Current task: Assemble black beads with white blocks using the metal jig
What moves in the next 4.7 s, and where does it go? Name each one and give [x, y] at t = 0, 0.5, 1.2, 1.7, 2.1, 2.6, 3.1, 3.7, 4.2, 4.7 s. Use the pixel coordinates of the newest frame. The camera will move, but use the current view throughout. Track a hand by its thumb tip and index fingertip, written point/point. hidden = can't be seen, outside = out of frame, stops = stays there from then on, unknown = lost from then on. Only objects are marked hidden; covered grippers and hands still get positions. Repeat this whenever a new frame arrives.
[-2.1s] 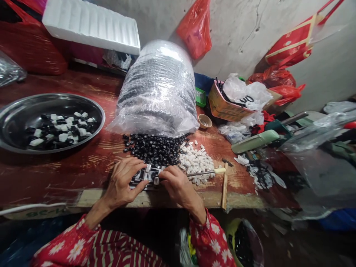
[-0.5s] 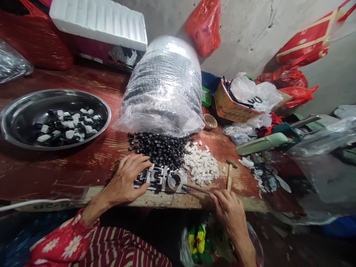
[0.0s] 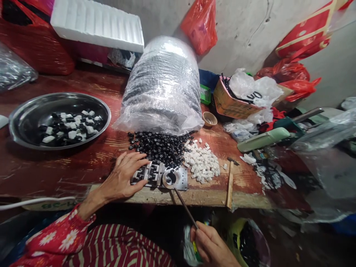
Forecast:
metal jig lever with cream handle: [186, 209] [188, 209] [182, 212] [182, 212] [187, 208] [192, 204] [192, 204] [187, 208] [186, 210] [182, 212]
left hand: [144, 179]/[149, 163] [145, 179]/[149, 163] [144, 180]/[148, 164] [144, 172]/[147, 163] [148, 166]/[151, 163] [152, 166]/[154, 167] [154, 168]/[156, 169] [152, 167]/[155, 169] [141, 174]/[145, 161] [143, 173]/[145, 160]
right hand: [199, 227]/[194, 241] [196, 228]/[195, 241] [188, 234]/[184, 245] [188, 233]/[185, 245] [197, 227]/[193, 237] [204, 219]/[198, 227] [204, 220]/[198, 227] [198, 228]/[190, 237] [195, 230]/[189, 239] [188, 234]/[183, 245]

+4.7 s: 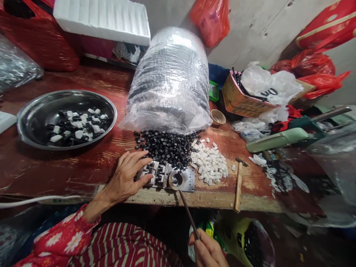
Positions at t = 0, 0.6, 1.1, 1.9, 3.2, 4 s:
metal jig lever with cream handle: [189, 215] [198, 209] [188, 215] [193, 211] [206, 199] [206, 199]
left hand: [150, 175]/[152, 161] [162, 167]/[162, 169] [158, 167]/[160, 168] [155, 167]/[159, 163] [165, 167]/[164, 170] [164, 170]/[164, 173]
right hand: [196, 239]/[190, 248] [210, 228]/[202, 234] [198, 237]/[191, 245] [204, 233]/[197, 240] [221, 212]/[215, 213] [220, 212]/[214, 211]

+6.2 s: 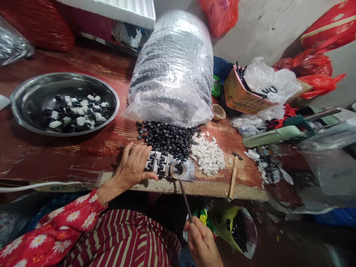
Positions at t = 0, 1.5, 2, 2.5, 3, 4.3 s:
metal jig lever with cream handle: [186, 202] [191, 201] [184, 202] [179, 204] [187, 200] [218, 165]
left hand: [159, 176]/[153, 147] [152, 156]/[153, 155] [149, 173]/[153, 149] [150, 173]/[153, 150] [148, 167]/[155, 165] unknown
right hand: [189, 223]/[183, 232] [196, 221]/[187, 231] [185, 223]/[177, 236] [173, 224]/[162, 231] [188, 221]/[186, 226] [186, 156]/[183, 155]

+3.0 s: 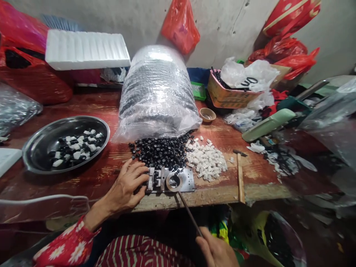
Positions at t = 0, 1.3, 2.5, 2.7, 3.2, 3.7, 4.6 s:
metal jig lever with cream handle: [190, 214] [213, 168] stops
right hand: [195, 238]/[195, 245] [179, 166]/[175, 165] [162, 183]/[164, 184] [162, 182]/[163, 182] [164, 182]/[164, 182] [179, 161]/[176, 160] [160, 175]/[163, 176]

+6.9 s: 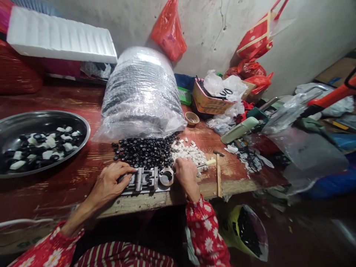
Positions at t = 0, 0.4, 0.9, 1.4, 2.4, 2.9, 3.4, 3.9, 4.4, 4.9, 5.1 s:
small white block: hidden hidden hidden hidden hidden hidden hidden hidden [168, 159] [134, 169] [137, 169]
left hand: [130, 174]/[135, 172] [130, 173]/[135, 172] [143, 172]/[144, 173] [148, 170]/[149, 170] [124, 175]/[126, 173] [128, 181]/[130, 180] [130, 183]/[132, 180] [132, 182]/[134, 179] [130, 178]/[133, 177] [129, 176]/[132, 174] [131, 173]/[134, 169]
right hand: [177, 163]/[176, 166] [177, 163]/[174, 163] [169, 171]/[163, 166] [162, 178]/[154, 171] [142, 184]/[136, 177] [142, 186]/[136, 185] [143, 186]/[137, 184] [178, 161]/[176, 162] [168, 160]/[167, 163] [138, 169]/[141, 171] [140, 170]/[142, 171]

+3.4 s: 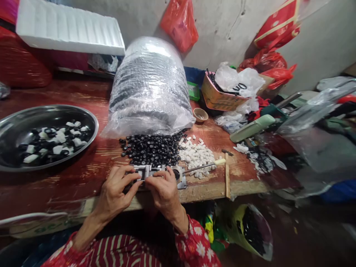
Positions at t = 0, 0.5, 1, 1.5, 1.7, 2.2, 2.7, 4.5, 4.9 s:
metal jig lever with cream handle: [202, 167] [202, 167] [202, 167] [202, 167] [202, 167] [203, 166] [194, 197] hidden hidden
small white block: hidden hidden [176, 158] [141, 167] [145, 167] [149, 168] [146, 168] hidden hidden
left hand: [138, 180]/[140, 177] [140, 180]/[142, 177] [138, 176]/[141, 175] [137, 173]/[139, 172] [139, 170]/[142, 167] [147, 169]/[150, 167] [145, 169]/[147, 168] [148, 193]/[142, 158] [134, 182]/[140, 172]
right hand: [151, 184]/[145, 183] [186, 159]/[183, 160] [176, 158]/[175, 161] [145, 166]/[149, 168] [148, 168]/[149, 169] [193, 162]/[193, 160] [204, 206]/[205, 213] unknown

